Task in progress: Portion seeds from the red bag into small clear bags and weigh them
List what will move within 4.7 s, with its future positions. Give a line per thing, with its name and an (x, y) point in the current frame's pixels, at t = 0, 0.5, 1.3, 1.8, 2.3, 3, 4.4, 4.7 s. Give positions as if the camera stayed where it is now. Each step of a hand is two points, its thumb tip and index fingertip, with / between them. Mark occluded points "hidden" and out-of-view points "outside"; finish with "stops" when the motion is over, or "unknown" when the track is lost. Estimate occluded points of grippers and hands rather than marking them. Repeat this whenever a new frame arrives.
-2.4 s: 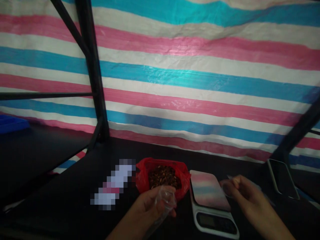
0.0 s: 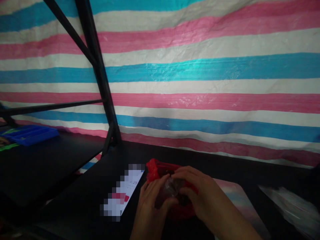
small clear zip bag: (166, 191) (163, 189) (147, 195) (156, 188) (163, 191) (151, 191) (157, 192) (148, 194)
small clear plastic scoop cup: (175, 183) (175, 173) (172, 186) (176, 177) (169, 179) (169, 179) (171, 172) (182, 190)
left hand: (171, 195)/(169, 178) (168, 189)/(163, 174) (144, 179)/(151, 177) (161, 185)/(161, 176) (165, 193)/(164, 176) (151, 180)/(155, 173) (162, 191)/(162, 176) (154, 186)/(158, 180)
right hand: (186, 189)/(168, 183) (184, 175)/(168, 168) (174, 187)/(167, 181) (179, 179)/(173, 173) (179, 180)/(161, 179) (174, 181)/(167, 176) (176, 175)/(166, 170) (191, 194)/(178, 188)

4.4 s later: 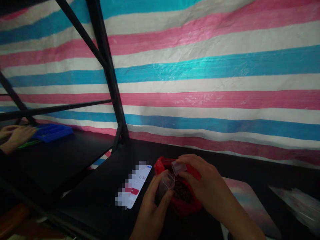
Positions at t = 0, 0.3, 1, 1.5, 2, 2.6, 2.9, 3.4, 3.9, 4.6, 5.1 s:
small clear zip bag: (166, 187) (156, 187) (168, 205) (167, 198) (170, 194) (172, 189) (170, 188) (170, 187) (168, 182) (251, 201) (241, 195)
small clear plastic scoop cup: (178, 167) (189, 186) (191, 191) (187, 182) (187, 181) (177, 181) (179, 175) (180, 168) (183, 169) (186, 171) (186, 171)
left hand: (170, 185)/(169, 172) (163, 180)/(165, 176) (166, 189)/(170, 187) (164, 181)/(168, 180) unknown
right hand: (184, 171)/(173, 166) (198, 190)/(185, 184) (204, 199)/(186, 186) (194, 186)/(182, 179) (189, 185)/(179, 175) (187, 180)/(168, 177) (186, 175)/(171, 169) (186, 170)/(174, 163) (174, 187)/(170, 186) (249, 184)/(248, 194) (227, 173)/(221, 169)

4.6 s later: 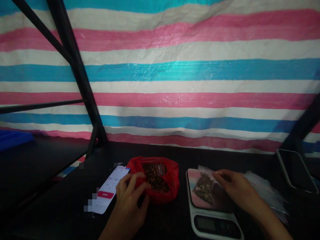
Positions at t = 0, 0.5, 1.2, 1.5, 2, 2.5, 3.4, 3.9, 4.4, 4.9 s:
small clear zip bag: (205, 187) (196, 182) (196, 182) (196, 182) (196, 182) (206, 185) (194, 206) (176, 202) (161, 214) (161, 211)
left hand: (142, 192)/(150, 190) (136, 190)/(145, 187) (133, 193)/(144, 189) (139, 195)/(153, 185) (184, 203)/(197, 202) (203, 185)/(193, 167) (190, 199)/(185, 178) (177, 197)/(171, 175) (163, 207)/(160, 182) (166, 203)/(160, 179)
right hand: (212, 173)/(212, 182) (195, 166)/(192, 163) (188, 168)/(187, 160) (230, 169)/(228, 168) (220, 193)/(214, 178) (210, 178)/(207, 179) (228, 216)/(222, 182) (241, 218)/(237, 190) (240, 218)/(233, 189) (239, 218)/(231, 188)

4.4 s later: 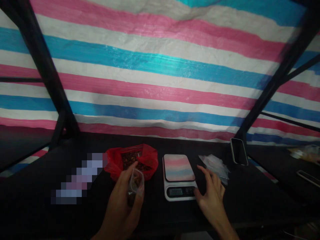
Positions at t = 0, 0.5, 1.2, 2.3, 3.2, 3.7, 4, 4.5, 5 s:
small clear zip bag: (135, 186) (135, 183) (143, 178) (147, 171) (155, 174) (172, 170) (176, 165) stops
left hand: (138, 183)/(137, 164) (141, 179)/(137, 162) (150, 177)/(144, 159) (151, 171)/(147, 154) (158, 173)/(154, 156) (168, 184)/(165, 158) (165, 183)/(163, 161) (156, 178)/(155, 162) (152, 178)/(152, 164)
right hand: (199, 187)/(197, 168) (198, 187)/(196, 167) (198, 187)/(195, 167) (199, 188)/(194, 165) (196, 176)/(193, 170) (182, 164)/(177, 171) (188, 160)/(188, 161) (219, 171)/(216, 170) (207, 165)/(204, 169)

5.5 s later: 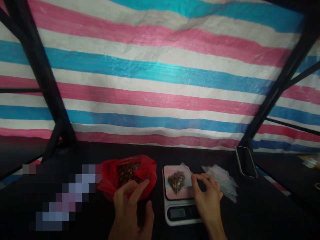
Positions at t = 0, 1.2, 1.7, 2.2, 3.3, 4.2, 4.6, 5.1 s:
small clear zip bag: (178, 179) (176, 203) (180, 201) (186, 151) (175, 160) stops
small clear zip bag: hidden hidden hidden hidden (164, 203) (106, 196) (103, 195) (119, 181)
left hand: (144, 198)/(147, 181) (178, 192)/(178, 194) (177, 191)/(178, 189) (157, 186)/(161, 178) (170, 212)/(170, 186) (103, 176)/(110, 177) (100, 173)/(110, 187) (124, 182)/(121, 168)
right hand: (192, 174)/(191, 179) (181, 193)/(178, 195) (183, 187)/(181, 193) (193, 145)/(190, 148) (165, 196)/(166, 194) (139, 171)/(140, 169) (128, 179)/(128, 179) (137, 169)/(131, 163)

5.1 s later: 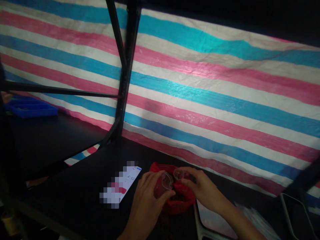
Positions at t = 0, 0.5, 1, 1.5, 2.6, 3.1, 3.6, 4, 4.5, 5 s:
small clear zip bag: (163, 185) (172, 186) (152, 181) (151, 185) (149, 185) (159, 181) (163, 187) (160, 186) (151, 182) (157, 185)
small clear plastic scoop cup: (179, 175) (176, 178) (174, 183) (171, 179) hidden (175, 173) (167, 181) (164, 182) (173, 167) (176, 187)
left hand: (168, 188)/(165, 173) (175, 191)/(172, 176) (160, 176)/(156, 175) (160, 175)/(160, 180) (154, 168)/(155, 173) (161, 180)/(161, 172) (161, 187)/(165, 174) (162, 186)/(162, 177) (157, 175)/(156, 174) (163, 188)/(158, 179)
right hand: (180, 179)/(173, 172) (179, 184)/(173, 176) (176, 183)/(173, 179) (172, 181)/(168, 177) (167, 182)/(162, 182) (178, 179)/(172, 170) (169, 187)/(161, 179) (172, 187)/(153, 177) (172, 171)/(167, 161) (181, 194)/(171, 188)

